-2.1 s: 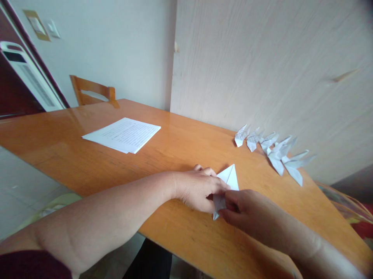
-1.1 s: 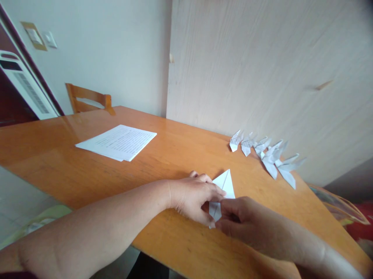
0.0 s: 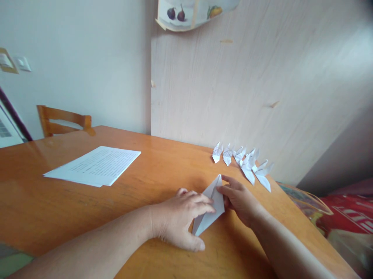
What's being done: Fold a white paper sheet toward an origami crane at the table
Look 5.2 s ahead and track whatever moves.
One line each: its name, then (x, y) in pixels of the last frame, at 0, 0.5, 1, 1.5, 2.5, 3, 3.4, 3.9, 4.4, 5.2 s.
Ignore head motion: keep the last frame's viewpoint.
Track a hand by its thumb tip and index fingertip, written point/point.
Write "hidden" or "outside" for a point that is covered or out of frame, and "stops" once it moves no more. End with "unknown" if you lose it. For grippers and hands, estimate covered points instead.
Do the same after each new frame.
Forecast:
partly folded white origami paper: (210, 206) (207, 190) (203, 195) (201, 200) (208, 214) (207, 213) (206, 212) (205, 212) (206, 214) (206, 217)
left hand: (204, 255)/(220, 214) (201, 198)/(209, 197) (200, 197)/(206, 187) (197, 201)/(200, 187) (192, 203)/(199, 209) (193, 206)/(200, 210) (194, 199)/(204, 196) (196, 192)/(200, 181) (200, 190)/(205, 185) (198, 217)/(201, 207)
right hand: (217, 187)/(218, 177) (218, 181)/(219, 174) (220, 181)/(218, 178) (218, 186)/(216, 190) (213, 203)/(217, 205) (211, 208)/(206, 206) (212, 208)/(206, 205) (212, 209)/(204, 202) (212, 209)/(205, 203) (206, 212)/(207, 206)

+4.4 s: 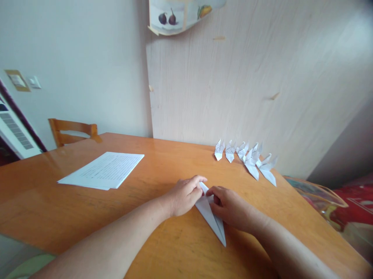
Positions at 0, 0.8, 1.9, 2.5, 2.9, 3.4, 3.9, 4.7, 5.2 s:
left hand: (202, 188)/(207, 183) (201, 214)/(204, 205) (202, 217)/(209, 213) (210, 228)/(209, 214) (211, 226)/(206, 215) (215, 234)/(210, 205) (216, 240)/(212, 202) (195, 205)/(204, 199) (200, 195)/(202, 199)
right hand: (215, 206)/(207, 201) (209, 209)/(210, 203) (236, 209)/(224, 207) (239, 214)/(225, 208) (235, 221)/(225, 208) (232, 216)/(226, 209) (231, 212)/(226, 211) (229, 202)/(225, 203) (218, 202)/(220, 202)

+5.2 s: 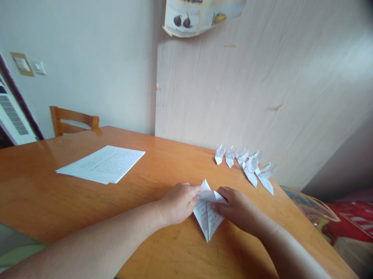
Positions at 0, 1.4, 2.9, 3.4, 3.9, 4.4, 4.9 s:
left hand: (200, 197)/(201, 202) (192, 185)/(196, 188) (198, 197)/(201, 199) (197, 198)/(200, 199) (201, 197)/(200, 200) stops

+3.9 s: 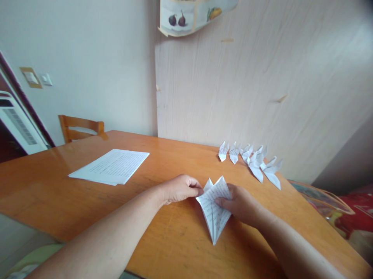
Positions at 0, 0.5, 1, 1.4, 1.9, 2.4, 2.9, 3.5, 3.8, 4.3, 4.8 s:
partly folded white origami paper: (214, 208) (215, 208) (218, 211) (219, 211) (223, 212) (220, 211) (223, 213) (219, 213) (218, 213) (214, 213) (215, 212)
left hand: (206, 194)/(205, 197) (207, 192)/(201, 199) (208, 193)/(204, 198) (208, 193)/(206, 198) (207, 194)/(210, 199) (208, 202)/(208, 200) (205, 202)/(207, 201) (214, 203)/(206, 201) (213, 202)/(206, 201) (212, 203)/(206, 201) (209, 205)/(208, 195)

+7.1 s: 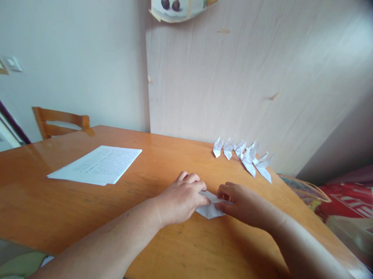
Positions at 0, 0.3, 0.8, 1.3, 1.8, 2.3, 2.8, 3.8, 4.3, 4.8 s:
left hand: (202, 203)/(210, 209) (200, 208)/(202, 213) (199, 202)/(205, 205) (197, 201)/(208, 204) (201, 202)/(213, 202) (212, 212)/(213, 205) (213, 217)/(212, 205) (217, 219)/(211, 208) stops
right hand: (221, 205)/(222, 203) (221, 210)/(225, 210) (217, 206)/(221, 212) (218, 210)/(219, 211) (219, 211)/(219, 210) (224, 213)/(224, 213) (224, 222)/(230, 224) (221, 225)/(227, 241) (217, 232)/(227, 238) (225, 238)/(235, 244)

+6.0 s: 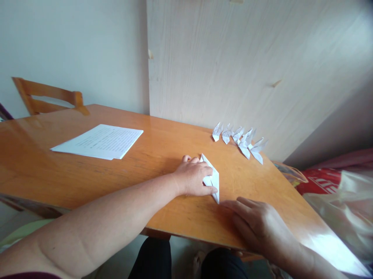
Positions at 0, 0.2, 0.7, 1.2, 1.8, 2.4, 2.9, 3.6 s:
left hand: (217, 193)/(211, 179) (217, 193)/(211, 178) (217, 193)/(211, 179) (212, 174)/(211, 177) (214, 184)/(210, 177) (215, 185)/(210, 177) (214, 183)/(210, 177) (201, 173)/(211, 172)
right hand: (235, 214)/(220, 206) (234, 213)/(218, 201) (233, 215)/(218, 201) (231, 219)/(216, 203) (234, 219)/(218, 207) (231, 212)/(215, 198) (235, 210)/(225, 208) (218, 192)/(204, 182)

